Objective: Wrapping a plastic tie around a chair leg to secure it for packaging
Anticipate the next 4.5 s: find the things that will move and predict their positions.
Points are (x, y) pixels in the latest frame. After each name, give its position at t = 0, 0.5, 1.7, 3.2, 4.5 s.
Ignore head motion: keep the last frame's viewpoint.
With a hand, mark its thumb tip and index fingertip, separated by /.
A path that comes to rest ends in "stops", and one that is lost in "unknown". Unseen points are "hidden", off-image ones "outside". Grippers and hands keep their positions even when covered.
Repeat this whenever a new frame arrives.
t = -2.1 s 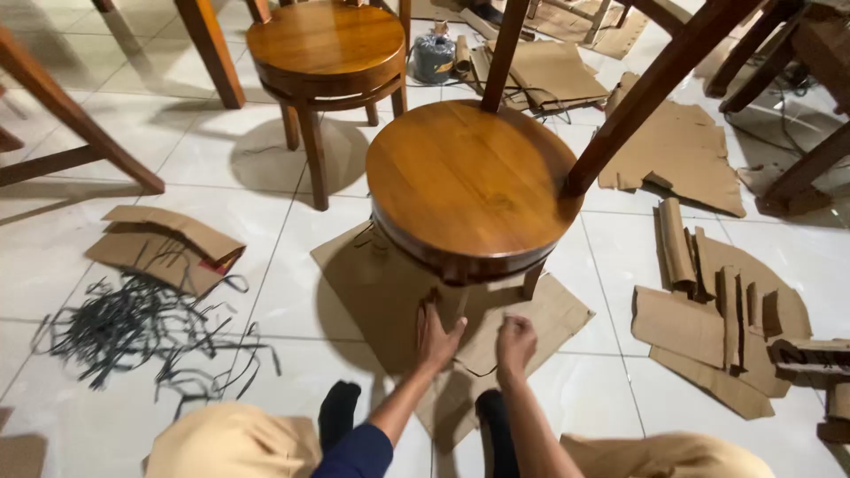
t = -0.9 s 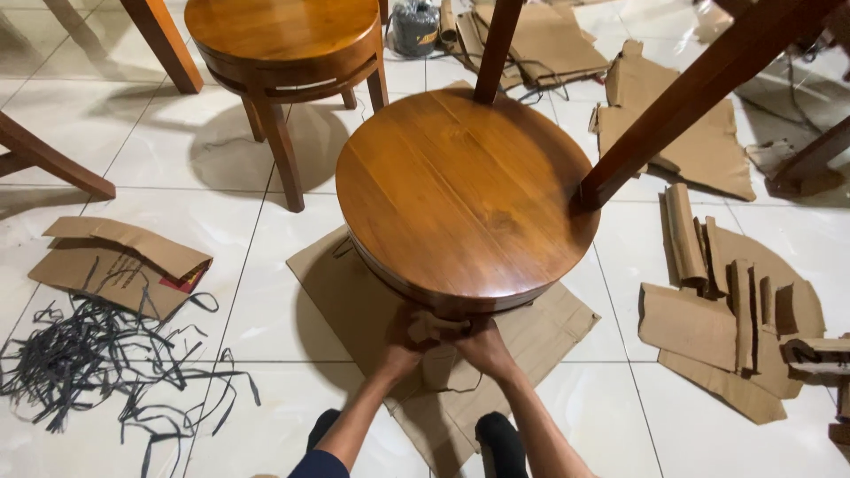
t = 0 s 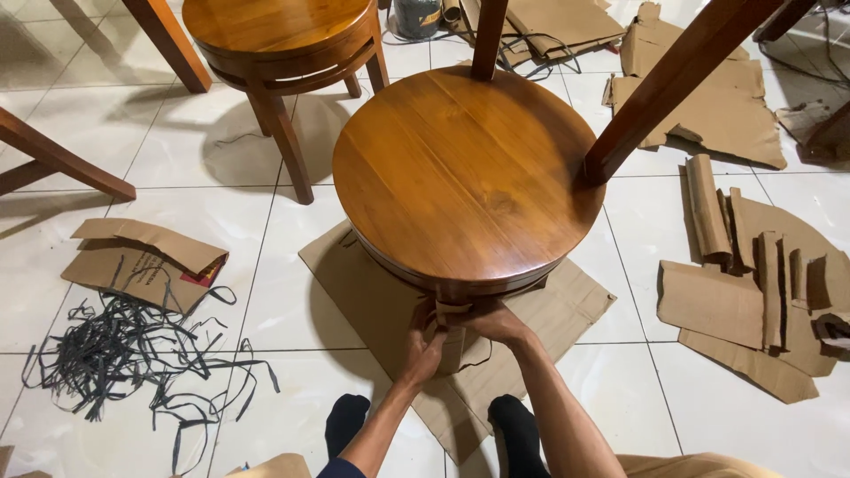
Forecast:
black plastic tie: (479, 361) (479, 366) (450, 332) (434, 328) (438, 342)
left hand: (449, 325)/(448, 305) (429, 294)/(422, 292) (427, 332)/(429, 335) (456, 357)/(457, 365) (461, 311)/(458, 319)
right hand: (446, 322)/(448, 305) (450, 324)/(450, 305) (469, 325)/(466, 320) (457, 335)/(447, 326) (452, 338)/(440, 337)

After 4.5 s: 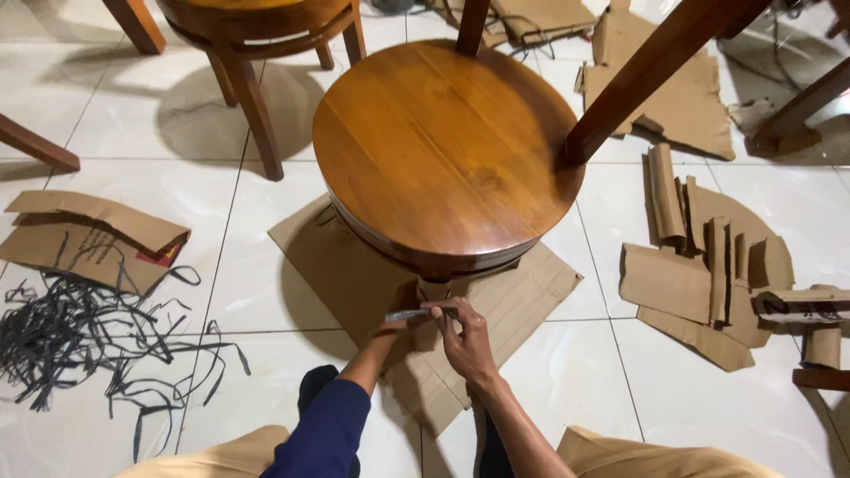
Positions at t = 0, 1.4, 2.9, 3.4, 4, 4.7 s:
black plastic tie: (420, 313) (437, 304) (428, 283) (436, 291) (433, 293) (441, 291)
left hand: (441, 284)/(438, 293) (424, 295)/(425, 307) (382, 257)/(368, 269) (427, 299)/(427, 295) (429, 296)/(425, 302) (441, 291)/(439, 305)
right hand: (435, 308)/(423, 308) (438, 306)/(441, 308) (450, 294)/(452, 302) (449, 293)/(438, 295) (453, 293)/(446, 305) (448, 302)/(460, 289)

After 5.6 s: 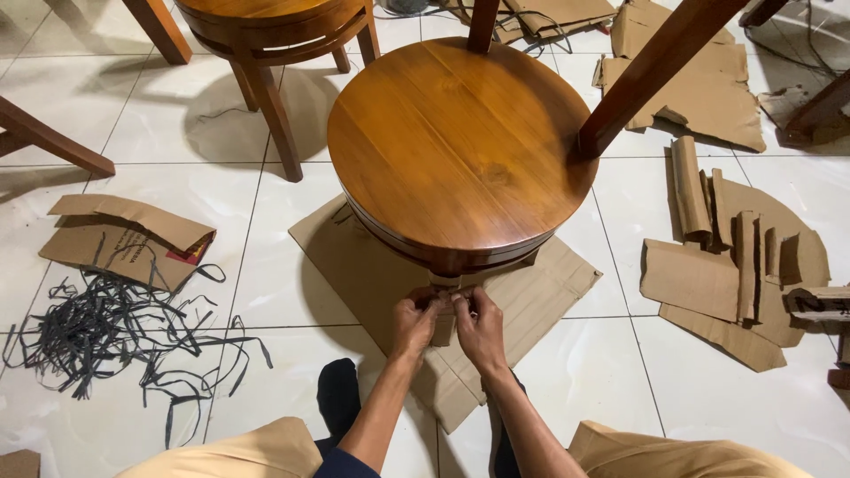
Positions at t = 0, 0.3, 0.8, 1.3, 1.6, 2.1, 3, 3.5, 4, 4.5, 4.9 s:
left hand: (446, 293)/(438, 310) (450, 288)/(444, 305) (445, 300)/(442, 299) (440, 296)/(436, 290) (441, 298)/(437, 292) (439, 296)/(432, 295) (436, 296)/(436, 297) (427, 301)/(438, 294) (440, 298)/(438, 296) stops
right hand: (457, 298)/(458, 305) (456, 296)/(453, 301) (450, 295)/(448, 297) (449, 305)/(444, 299) (452, 304)/(448, 297) (449, 305)/(443, 301) (452, 301)/(446, 294) (445, 296)/(443, 290) (454, 293)/(447, 295) (445, 293)/(444, 298) (445, 292)/(447, 303)

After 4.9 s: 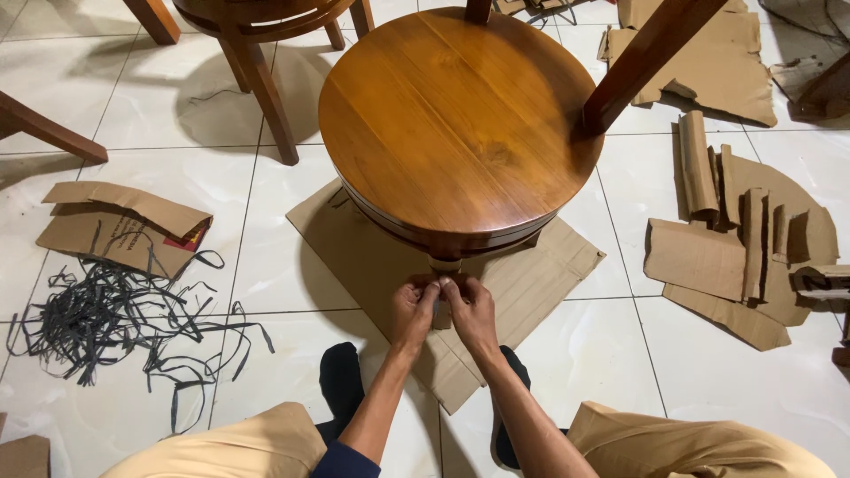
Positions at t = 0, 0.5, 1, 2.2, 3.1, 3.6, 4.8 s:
black plastic tie: (441, 279) (444, 282) (451, 278) (452, 268) (453, 279) (456, 281) (458, 291)
left hand: (441, 280)/(439, 284) (444, 289)/(445, 291) (445, 293)/(447, 305) (447, 278)/(430, 286) (445, 287)/(444, 284) (465, 281)/(455, 281) (457, 288)/(452, 283)
right hand: (445, 278)/(447, 290) (447, 284)/(446, 281) (477, 272)/(473, 283) (480, 245)/(482, 257) (470, 279)/(466, 288) (465, 290)/(456, 296) (468, 283)/(469, 291)

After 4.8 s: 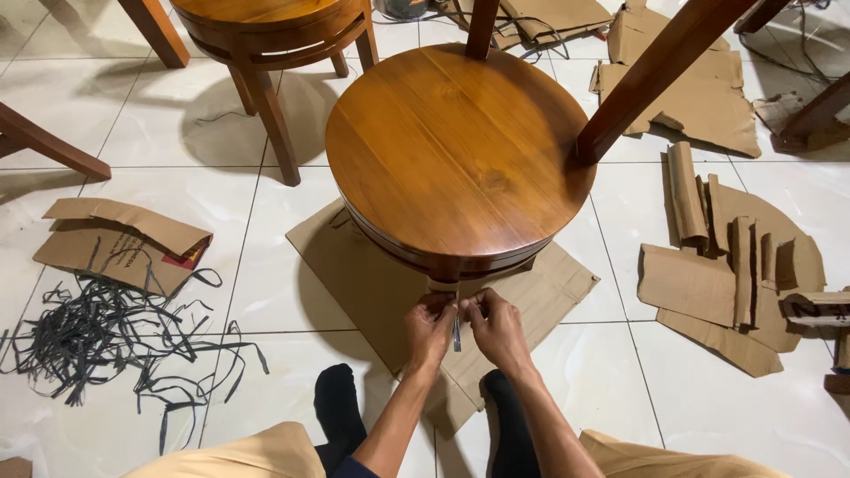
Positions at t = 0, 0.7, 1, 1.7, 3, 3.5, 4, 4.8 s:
black plastic tie: (456, 311) (450, 299) stops
left hand: (454, 308)/(450, 303) (452, 308)/(451, 302) (446, 306)/(449, 302) (437, 305)/(448, 308) (456, 305)/(447, 309) (442, 310)/(445, 317) (443, 304)/(441, 310) (441, 310)/(442, 326)
right hand: (466, 303)/(466, 311) (459, 307)/(457, 303) (456, 308)/(455, 303) (449, 304)/(452, 300) (461, 301)/(467, 304) (483, 294)/(482, 289) (477, 284)/(477, 282) (474, 283)/(469, 285)

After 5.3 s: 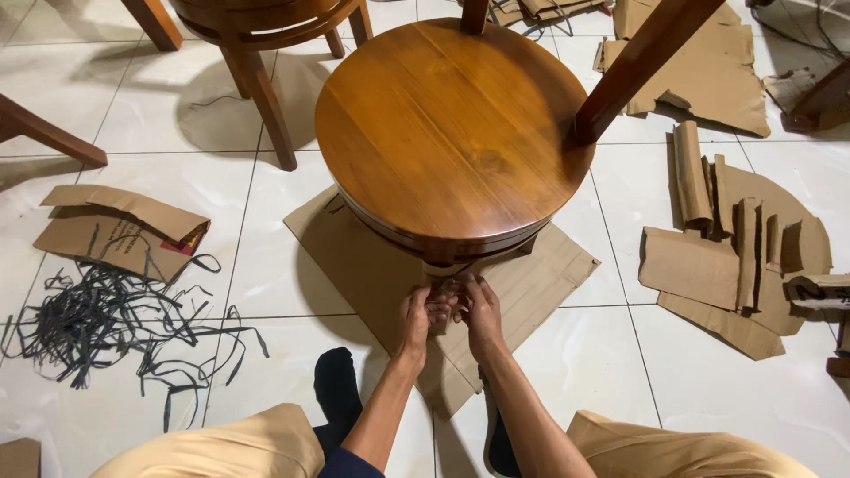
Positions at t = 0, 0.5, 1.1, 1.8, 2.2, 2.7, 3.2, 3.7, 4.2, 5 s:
black plastic tie: (258, 333) (258, 333) (254, 336) (355, 300) (423, 369) (458, 361) (504, 297) (453, 305) (488, 348) (434, 289)
left hand: (430, 284)/(437, 294) (370, 312)/(372, 310) (296, 336)/(276, 339) (382, 355)/(374, 328) (418, 394)/(431, 378) (460, 361)/(463, 359) (454, 313)/(442, 293) (462, 297)/(440, 280) (448, 292)/(442, 277) (416, 295)/(423, 293)
right hand: (470, 276)/(459, 278) (378, 311)/(373, 311) (359, 357)/(352, 360) (398, 309)/(386, 313) (433, 341)/(427, 352) (466, 342)/(462, 366) (502, 316)/(502, 324) (460, 279)/(460, 278) (436, 295)/(442, 281) (457, 298)/(467, 298)

